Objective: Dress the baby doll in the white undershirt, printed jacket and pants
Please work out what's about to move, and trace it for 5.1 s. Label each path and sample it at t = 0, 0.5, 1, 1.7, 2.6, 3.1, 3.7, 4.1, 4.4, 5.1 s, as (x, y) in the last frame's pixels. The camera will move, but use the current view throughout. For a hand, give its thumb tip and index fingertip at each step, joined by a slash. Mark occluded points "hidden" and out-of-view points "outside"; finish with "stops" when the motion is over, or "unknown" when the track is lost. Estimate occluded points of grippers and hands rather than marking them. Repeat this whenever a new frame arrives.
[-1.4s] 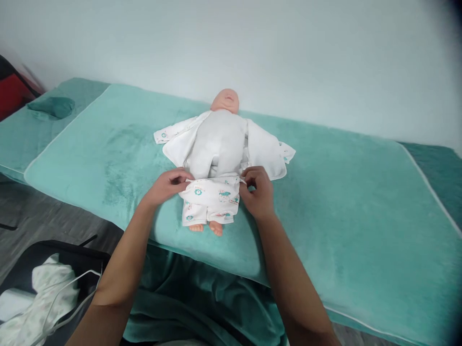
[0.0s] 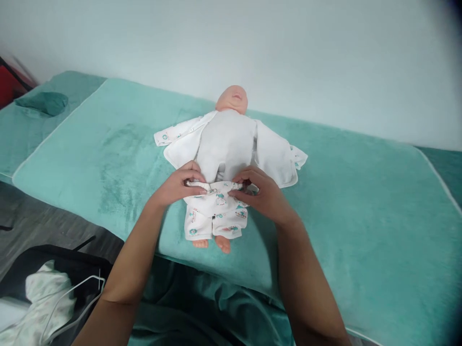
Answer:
white printed baby pants: (216, 209) (216, 206) (218, 202) (219, 182) (219, 183) (222, 186) (226, 183) (225, 184) (219, 181) (223, 184)
left hand: (207, 193)/(205, 186) (197, 175)/(190, 176) (196, 177)/(192, 180) (202, 135)/(199, 140) (200, 140)/(195, 150) (202, 140)/(203, 148) (200, 145)/(199, 149) (199, 145)/(198, 148) (200, 142)/(198, 144) (199, 136)/(198, 144)
right hand: (229, 192)/(234, 185) (241, 196)/(244, 192) (249, 180)/(254, 177) (249, 138)/(254, 142) (246, 164)/(243, 156) (248, 161)/(245, 153) (247, 151)/(240, 147) (245, 150)/(244, 155) (238, 169)/(238, 166) (233, 158)/(240, 159)

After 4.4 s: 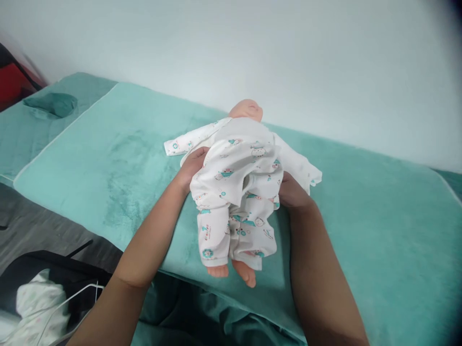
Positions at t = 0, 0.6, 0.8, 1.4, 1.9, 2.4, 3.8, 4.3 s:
left hand: (218, 155)/(215, 156) (216, 147)/(213, 156) (216, 151)/(215, 156) (224, 154)/(214, 155) (222, 129)/(218, 132) (219, 124)/(219, 125) (216, 134)/(221, 137) (223, 131)/(219, 135)
right hand: (257, 185)/(256, 181) (251, 172)/(257, 174) (258, 165)/(259, 167) (260, 163)/(269, 165) (258, 132)/(266, 137) (261, 130)/(265, 136) (259, 134)/(260, 134) (258, 130)/(259, 138)

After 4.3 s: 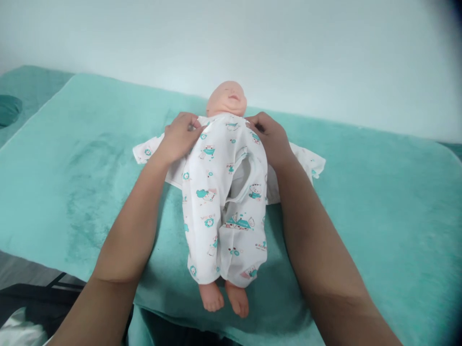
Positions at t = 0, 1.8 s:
left hand: (202, 127)/(199, 133) (202, 161)/(203, 152)
right hand: (244, 122)/(247, 132) (248, 159)/(243, 154)

